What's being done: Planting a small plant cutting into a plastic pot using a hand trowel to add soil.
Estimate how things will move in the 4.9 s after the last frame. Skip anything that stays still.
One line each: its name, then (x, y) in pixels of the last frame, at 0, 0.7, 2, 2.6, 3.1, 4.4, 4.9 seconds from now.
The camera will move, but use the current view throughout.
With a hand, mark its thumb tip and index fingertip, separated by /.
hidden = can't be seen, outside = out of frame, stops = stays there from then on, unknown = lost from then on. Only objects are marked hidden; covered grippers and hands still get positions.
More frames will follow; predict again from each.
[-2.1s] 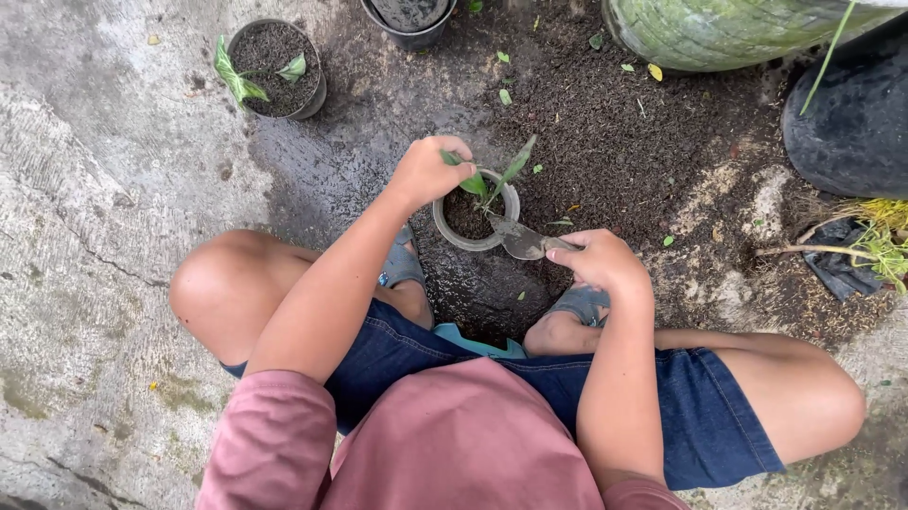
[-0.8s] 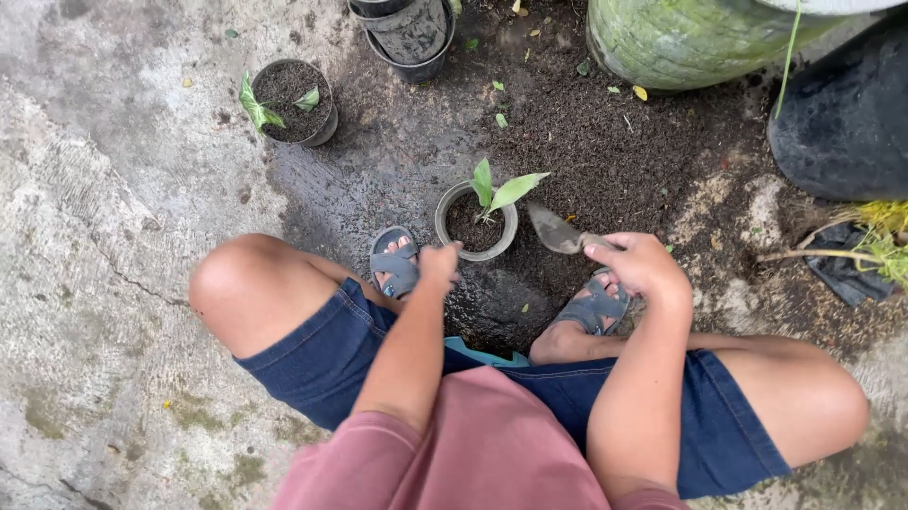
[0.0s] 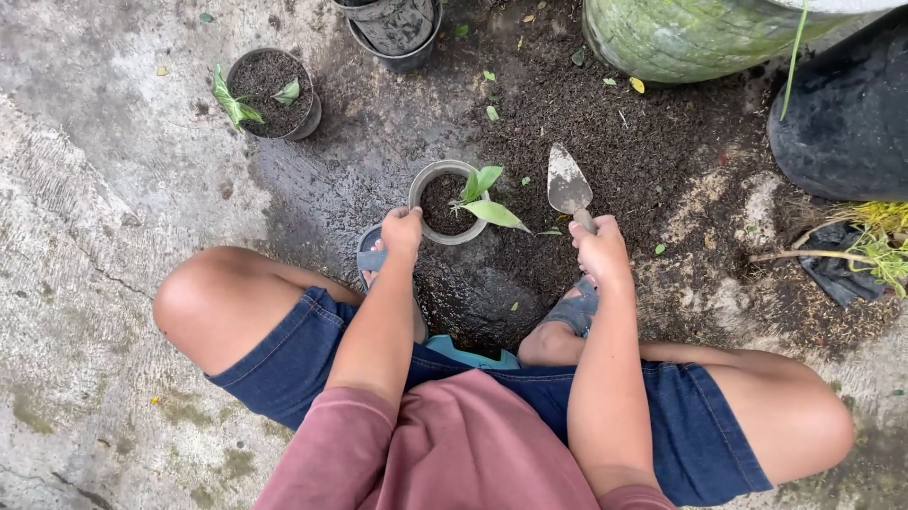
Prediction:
metal hand trowel: (572, 193) (557, 176) (550, 137) (503, 126) (463, 117) (523, 126) (523, 127)
green plant cutting: (480, 198) (476, 196) (469, 171) (448, 179) (440, 189) (452, 194) (455, 188)
left hand: (416, 209)/(409, 212) (421, 217)/(394, 219) (455, 199)/(459, 200) (440, 201)/(444, 199) (437, 207)/(438, 204) (426, 209)/(427, 210) (437, 209)/(446, 199)
right hand: (576, 226)/(585, 232) (555, 220)/(566, 222) (512, 208)/(534, 195) (469, 199)/(491, 186) (453, 198)/(470, 179) (487, 192)/(503, 181) (482, 195)/(504, 179)

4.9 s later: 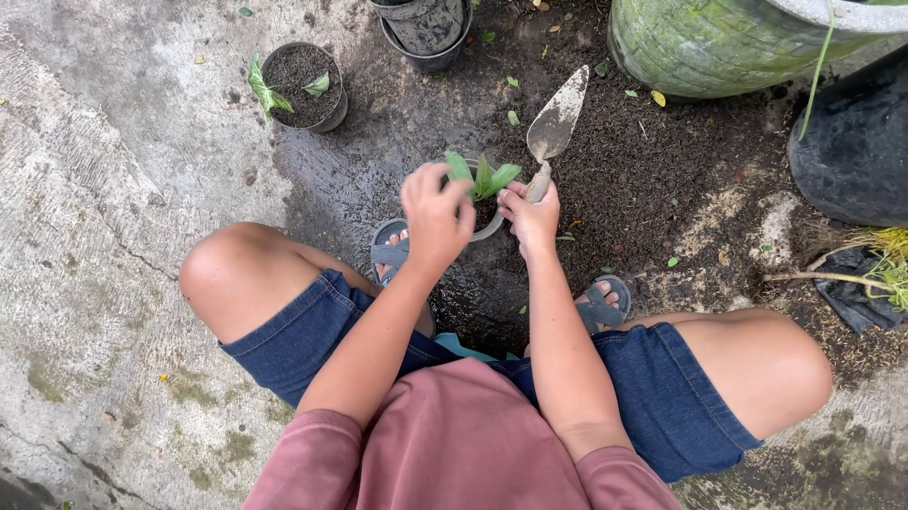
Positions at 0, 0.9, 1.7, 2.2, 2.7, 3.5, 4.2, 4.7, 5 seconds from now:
metal hand trowel: (550, 133) (541, 128) (547, 128) (596, 153) (543, 235) (526, 250) (556, 230) (533, 264) (513, 265)
left hand: (462, 197)/(472, 188) (475, 180)/(486, 166) (474, 183)/(486, 175) (462, 214)/(475, 213) (501, 260)/(506, 251) (507, 272)/(499, 276) (446, 247)/(452, 237) (466, 228)/(484, 220) (462, 221)/(473, 218)
right hand: (505, 193)/(527, 182) (502, 189)/(518, 183) (503, 191)/(526, 182) (562, 189)/(568, 196) (554, 258)/(551, 266) (525, 268)/(527, 276) (559, 253)/(559, 260) (542, 290)/(546, 295) (520, 290)/(527, 292)

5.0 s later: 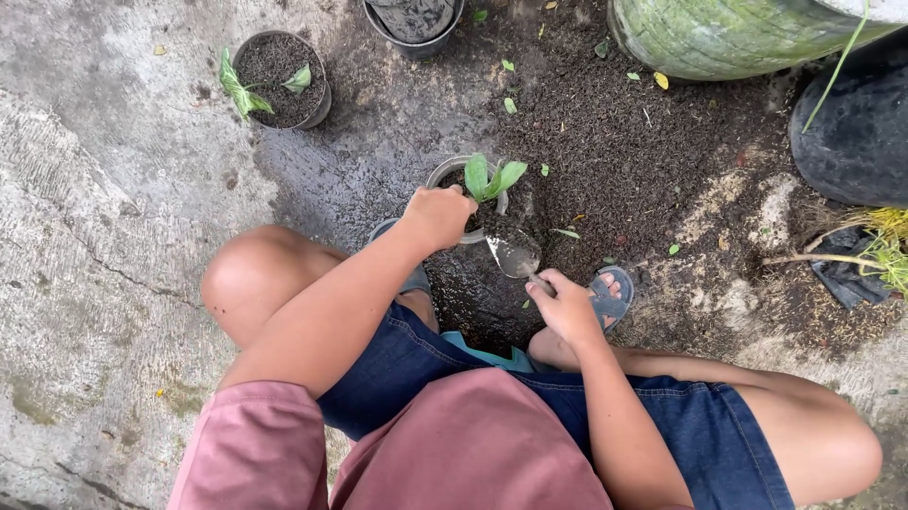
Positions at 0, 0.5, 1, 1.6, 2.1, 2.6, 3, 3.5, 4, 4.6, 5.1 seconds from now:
metal hand trowel: (516, 261) (477, 257) (463, 241) (464, 244) (470, 240) (472, 235) (471, 238) (480, 248) (503, 247) (489, 246) (473, 250)
left hand: (457, 216)/(468, 209) (427, 178)/(429, 174) (418, 207)/(427, 171) (442, 237)/(432, 170) (448, 251)/(432, 186) (449, 250)/(432, 184) (452, 251)/(435, 184) (454, 253)/(433, 184) (480, 261)/(434, 193) stops
right hand: (528, 289)/(532, 287) (494, 275)/(498, 276) (487, 250)/(486, 257) (484, 261)/(488, 259) (494, 253)/(497, 245) (500, 242)/(505, 236) (498, 246)/(504, 239) (507, 258)/(512, 244) (523, 262)/(526, 247) (513, 252)/(518, 237) (498, 253)/(506, 246)

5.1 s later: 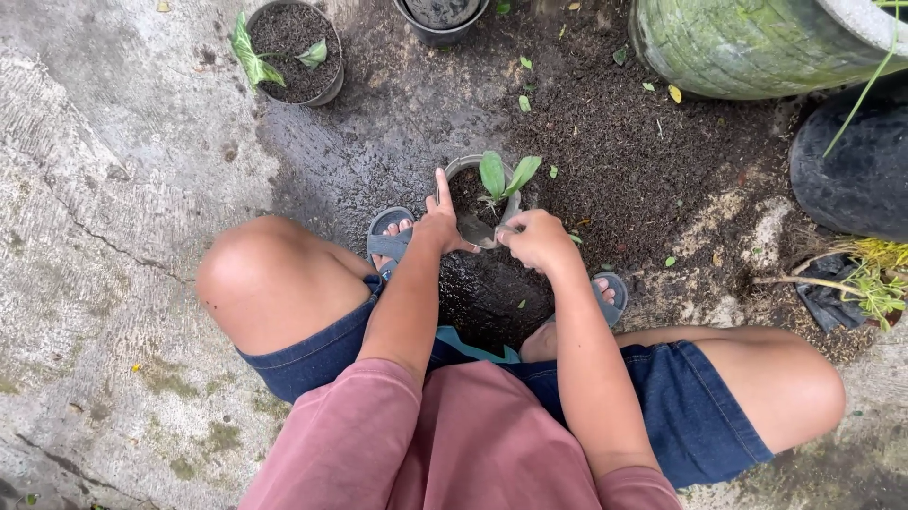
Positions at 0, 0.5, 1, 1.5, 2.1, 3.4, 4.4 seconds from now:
left hand: (476, 250)/(436, 172) (477, 245)/(439, 169) (443, 175)/(448, 133) (427, 133)/(418, 70) (444, 177)/(450, 162) (424, 208)/(429, 205) (426, 196)/(427, 160)
right hand: (507, 236)/(513, 231) (507, 227)/(509, 226) (506, 224)/(508, 225) (503, 224)/(504, 231) (501, 220)/(501, 222) (499, 224)/(499, 225) (496, 239)/(493, 219)

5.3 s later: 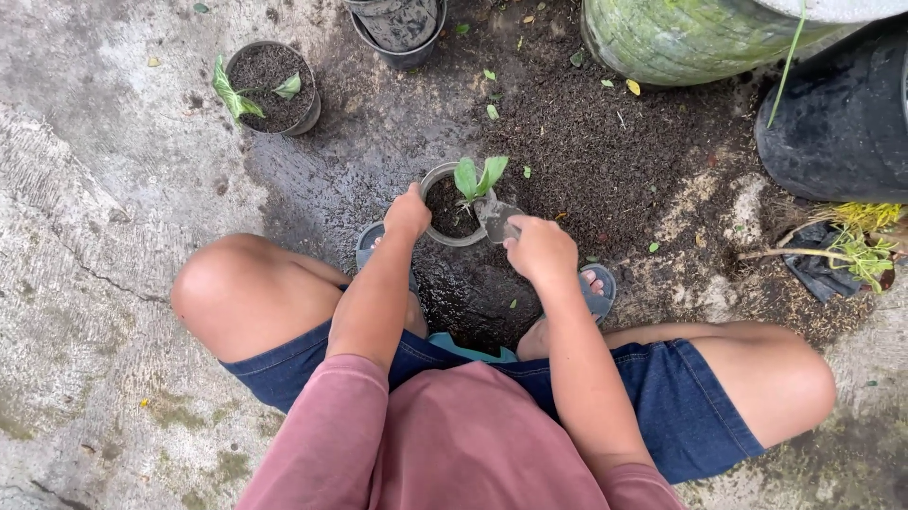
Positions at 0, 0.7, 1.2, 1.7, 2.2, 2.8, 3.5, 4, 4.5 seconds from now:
metal hand trowel: (499, 221) (490, 227) (532, 198) (547, 218) (518, 297) (532, 285) (522, 264) (514, 277) (518, 256)
light gray plastic pot: (457, 204) (455, 205) (444, 185) stops
green plant cutting: (477, 180) (477, 180) (459, 153) (451, 144) stops
left hand: (418, 206)/(413, 190) (416, 208)/(416, 191) (404, 200)/(399, 190) (457, 219)/(447, 219) (511, 220)/(506, 216) (511, 236)/(501, 233) (508, 220)/(493, 208) (502, 216)/(488, 207) (501, 216)/(488, 209)
right hand: (510, 244)/(509, 225) (510, 243)/(504, 234) (557, 221)/(567, 214) (560, 259)/(568, 251) (539, 318)/(540, 320) (558, 290)/(561, 292) (543, 276)/(539, 296) (535, 293)/(534, 307) (538, 273)/(533, 282)

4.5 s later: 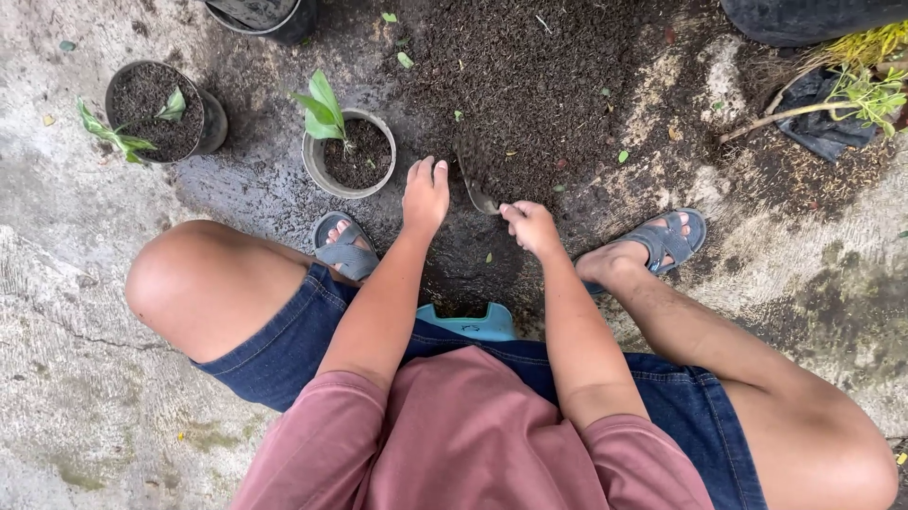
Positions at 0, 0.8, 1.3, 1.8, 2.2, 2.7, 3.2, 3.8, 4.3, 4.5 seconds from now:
metal hand trowel: (480, 198) (515, 165) (515, 183) (517, 160) (446, 245) (483, 201) (490, 169) (571, 141) (514, 154) (505, 156)
right hand: (504, 209)/(504, 220) (537, 181)/(527, 198) (533, 197)/(525, 220) (539, 173)/(532, 195) (459, 263)/(469, 262) (498, 217)/(504, 222) (511, 189)/(516, 193) (551, 180)/(561, 180) (499, 195)/(516, 190) (502, 201)/(512, 194)

